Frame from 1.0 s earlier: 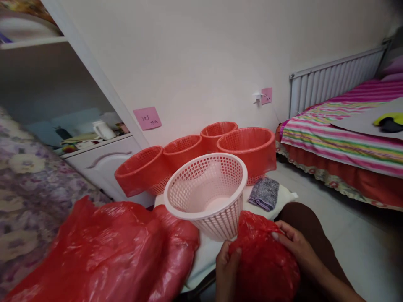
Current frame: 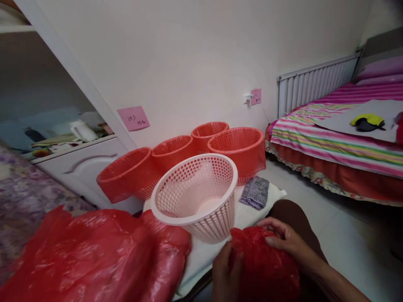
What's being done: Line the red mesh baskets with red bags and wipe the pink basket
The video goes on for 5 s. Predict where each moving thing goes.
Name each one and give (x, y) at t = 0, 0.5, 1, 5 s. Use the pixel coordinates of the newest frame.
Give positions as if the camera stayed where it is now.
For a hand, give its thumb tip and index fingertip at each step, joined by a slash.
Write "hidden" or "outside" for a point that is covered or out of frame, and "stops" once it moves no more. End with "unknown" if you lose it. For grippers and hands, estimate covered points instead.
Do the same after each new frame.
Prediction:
red plastic bag: (261, 263) (252, 265) (254, 257) (286, 258)
left hand: (242, 251)/(242, 245) (237, 253)/(236, 244) (229, 251)/(228, 243) unknown
right hand: (268, 236)/(260, 227) (260, 269)/(247, 249) (275, 237)/(277, 236) (328, 218)/(309, 219)

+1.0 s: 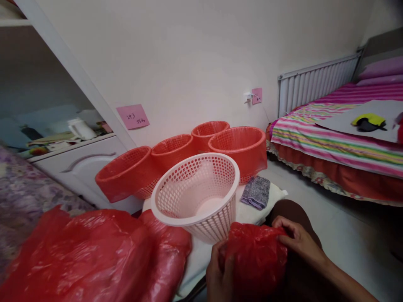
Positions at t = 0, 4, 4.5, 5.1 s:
red plastic bag: (256, 258) (287, 259) (311, 240) (273, 118)
right hand: (277, 237)/(279, 237) (331, 218)/(311, 220) (350, 217)/(340, 217) (302, 74)/(299, 69)

